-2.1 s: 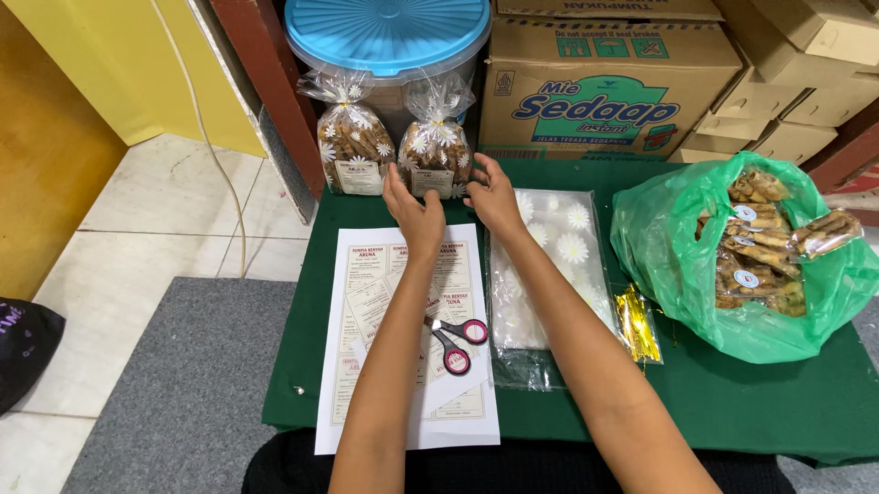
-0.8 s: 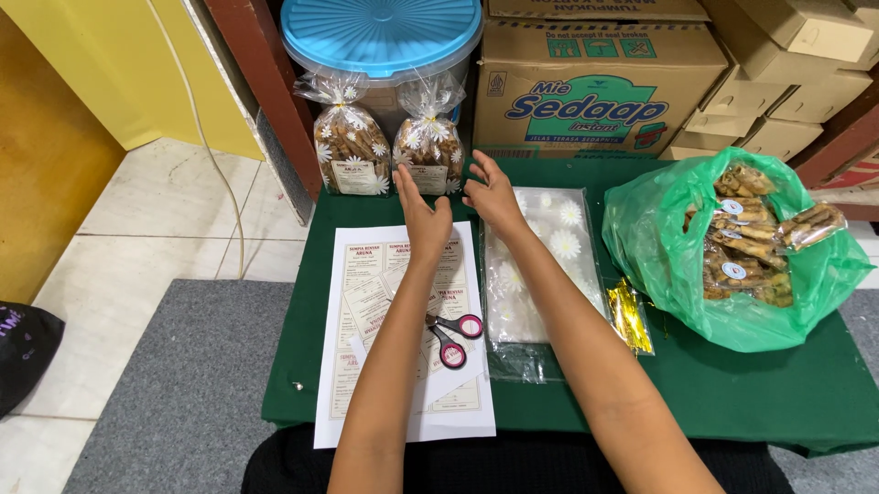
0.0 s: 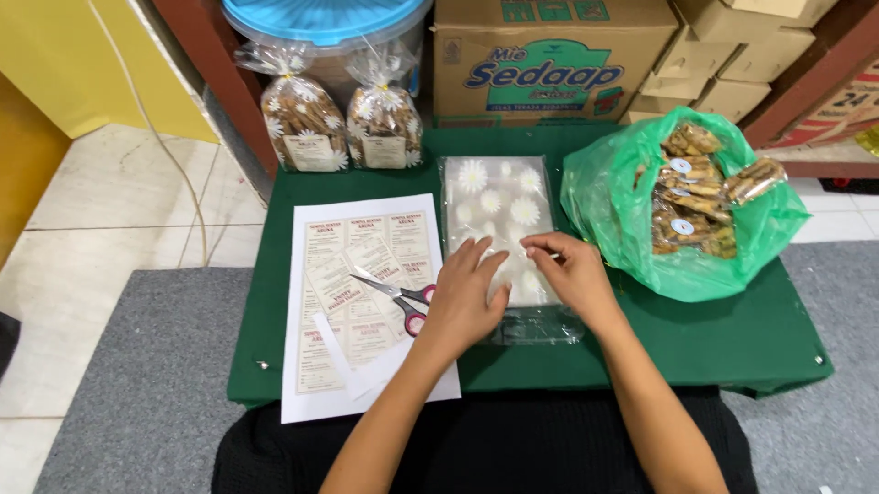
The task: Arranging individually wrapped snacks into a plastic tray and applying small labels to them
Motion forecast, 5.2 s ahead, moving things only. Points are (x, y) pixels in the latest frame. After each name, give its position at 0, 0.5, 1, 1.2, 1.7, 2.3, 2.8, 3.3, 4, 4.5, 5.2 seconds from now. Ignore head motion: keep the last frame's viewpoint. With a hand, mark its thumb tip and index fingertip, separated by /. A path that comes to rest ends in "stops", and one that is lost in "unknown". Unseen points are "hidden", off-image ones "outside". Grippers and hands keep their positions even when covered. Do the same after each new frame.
clear daisy-print plastic bag: (497, 224) (497, 224) (497, 224) (497, 224) (500, 231) (502, 238) (507, 255) (557, 324) (537, 235) (518, 215) (516, 223)
left hand: (505, 291)/(506, 256) (495, 329)/(507, 288) (495, 304)/(500, 291) (495, 303)/(500, 287) (493, 303)/(501, 284) (479, 305)/(493, 279) (477, 307)/(495, 312) (476, 317)/(495, 292) (448, 293)/(472, 262) (459, 224)/(458, 202) (463, 228)/(468, 208)
right hand: (533, 254)/(523, 244) (533, 313)/(524, 307) (513, 326)/(509, 315) (509, 325)/(501, 309) (519, 318)/(507, 301) (517, 318)/(512, 314) (539, 324)/(536, 323) (616, 352)/(622, 352) (625, 302)/(627, 303) (617, 287)/(636, 270) (579, 285)/(564, 255)

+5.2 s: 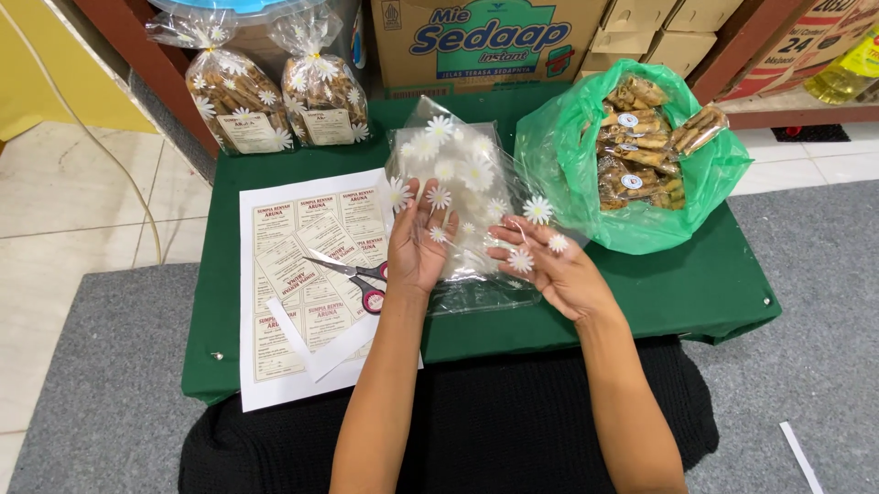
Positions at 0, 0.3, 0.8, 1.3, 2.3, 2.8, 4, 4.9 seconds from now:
clear daisy-print plastic bag: (470, 192) (479, 210) (477, 215) (469, 220) (484, 232) (443, 207) stops
wrapped snack packet: hidden hidden hidden (643, 156) (643, 156) (643, 156) (633, 204) (508, 249)
left hand: (409, 201)/(413, 179) (414, 202)/(425, 184) (394, 197)/(419, 172) (401, 202)/(415, 182) (416, 202)/(432, 186) (384, 209)/(395, 187) (380, 208)/(387, 186) (383, 212)/(394, 191)
right hand: (525, 247)/(511, 219) (482, 237)/(461, 209) (481, 223)/(455, 207) (436, 234)/(440, 173) (453, 240)/(438, 212) (577, 228)/(566, 223) (650, 207)/(663, 185) (523, 274)/(511, 250)

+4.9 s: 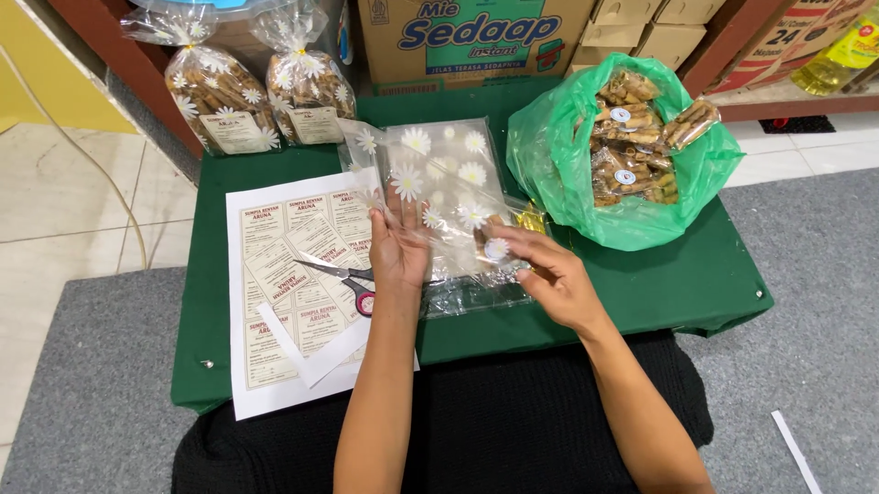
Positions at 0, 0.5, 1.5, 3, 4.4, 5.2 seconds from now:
clear daisy-print plastic bag: (429, 203) (466, 212) (470, 219) (474, 205) (459, 187) (457, 189)
wrapped snack packet: (494, 247) (459, 226) (432, 221) (435, 223) (419, 212) (418, 210)
wrapped snack packet: (625, 178) (625, 178) (625, 178) (625, 178) (605, 179) (652, 208)
left hand: (369, 211)/(379, 190) (386, 205)/(396, 184) (425, 197)/(425, 189) (418, 201)/(421, 208) (395, 198)/(402, 193) (396, 200)/(404, 195)
right hand: (510, 272)/(498, 248) (473, 254)/(461, 215) (430, 217)/(429, 191) (449, 238)/(445, 225) (607, 195)/(597, 169) (688, 189)/(698, 176)

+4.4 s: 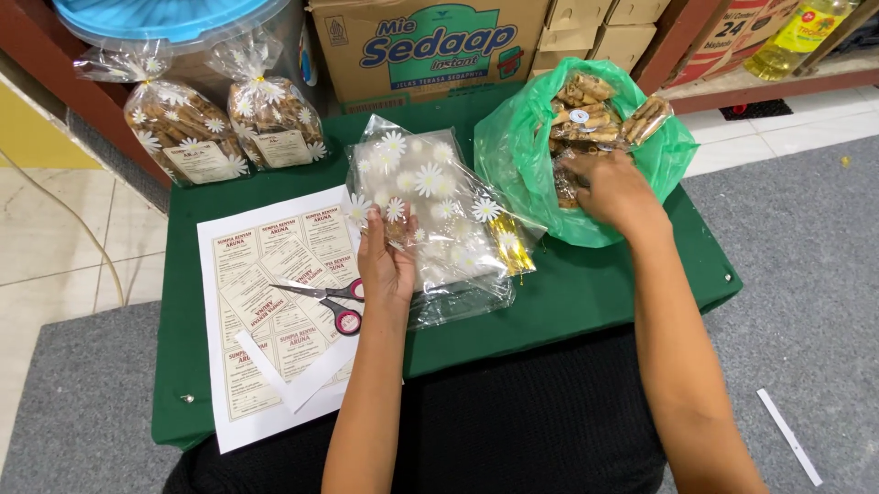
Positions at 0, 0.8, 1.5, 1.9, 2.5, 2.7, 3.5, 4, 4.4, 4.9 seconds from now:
clear daisy-print plastic bag: (433, 199) (430, 200) (430, 207) (434, 209) (447, 219) (449, 219) (431, 204) stops
wrapped snack packet: (574, 178) (617, 203) (476, 254) (409, 239) (402, 236) (403, 234) hidden hidden hidden hidden
wrapped snack packet: (588, 118) (588, 118) (588, 118) (588, 118) (588, 118) (588, 118) (588, 118) (579, 118) (581, 125) (605, 160)
left hand: (370, 215)/(377, 209) (370, 217)/(379, 211) (364, 222)/(373, 216) (372, 222)/(379, 216) (385, 218)/(389, 217) (387, 218)/(390, 218) (366, 218)/(372, 207) stops
right hand: (577, 194)/(566, 170) (648, 183)/(656, 170) (511, 260)/(482, 273) (452, 270)/(416, 239) (442, 262)/(413, 222) (438, 259)/(413, 242) (575, 234)/(574, 222) (565, 141)/(568, 120) (575, 142)/(577, 136) (639, 145)/(644, 139)

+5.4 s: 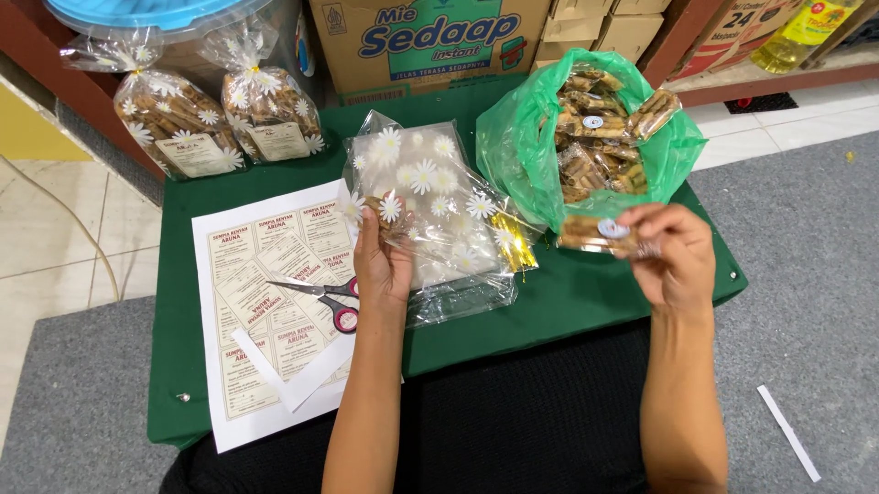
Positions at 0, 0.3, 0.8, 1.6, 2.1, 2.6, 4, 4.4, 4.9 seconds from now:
clear daisy-print plastic bag: (433, 196) (433, 199) (435, 202) (445, 217) (450, 224) (451, 230) (441, 219) stops
wrapped snack packet: (604, 236) (532, 266) (464, 231) (398, 213) (406, 227) (409, 228) hidden hidden hidden
wrapped snack packet: (592, 125) (592, 125) (592, 125) (592, 125) (592, 125) (592, 125) (592, 125) (592, 128) (596, 163)
left hand: (365, 213)/(373, 199) (366, 213)/(375, 201) (370, 213)/(376, 203) (387, 210)/(390, 211) (395, 212)/(396, 209) (399, 209)/(402, 205) (373, 209)/(389, 199) stops
right hand: (647, 235)/(648, 231) (566, 270)/(558, 271) (488, 270)/(468, 249) (425, 236)/(412, 201) (431, 239)/(423, 210) (417, 256)/(405, 208) (578, 235)/(571, 229) (568, 163)/(561, 146) (604, 164)/(615, 136)

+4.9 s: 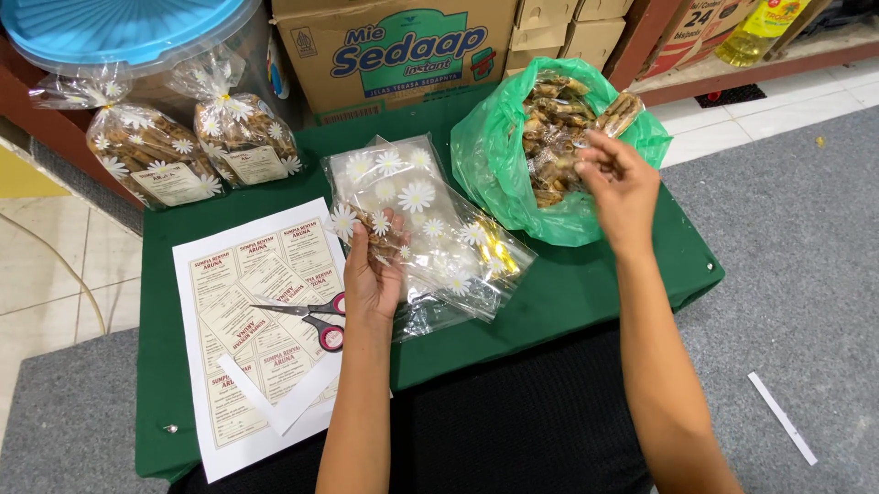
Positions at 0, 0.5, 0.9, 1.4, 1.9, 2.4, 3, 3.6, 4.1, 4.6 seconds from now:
clear daisy-print plastic bag: (423, 229) (413, 219) (412, 219) (412, 219) (418, 220) (420, 222) (414, 233) (432, 251) (424, 247) (416, 245)
wrapped snack packet: (570, 165) (568, 275) (517, 297) (535, 310) (483, 260) (447, 271) (382, 236) (383, 221) stops
left hand: (354, 224)/(371, 212) (343, 224)/(361, 210) (341, 224)/(359, 212) (341, 224)/(361, 213) (341, 224)/(363, 213) (351, 225)/(366, 217) (362, 225)/(372, 219) (369, 211)/(381, 218) (371, 209)/(356, 210) (376, 208)/(372, 183)
right hand: (577, 165)/(585, 138) (614, 287)/(616, 276) (557, 307)/(559, 303) (578, 319)/(584, 318) (508, 281)/(500, 287) (484, 288)/(474, 293) (429, 281)/(398, 240) (396, 257)/(392, 205) (399, 241)/(401, 214) (384, 242)/(381, 219)

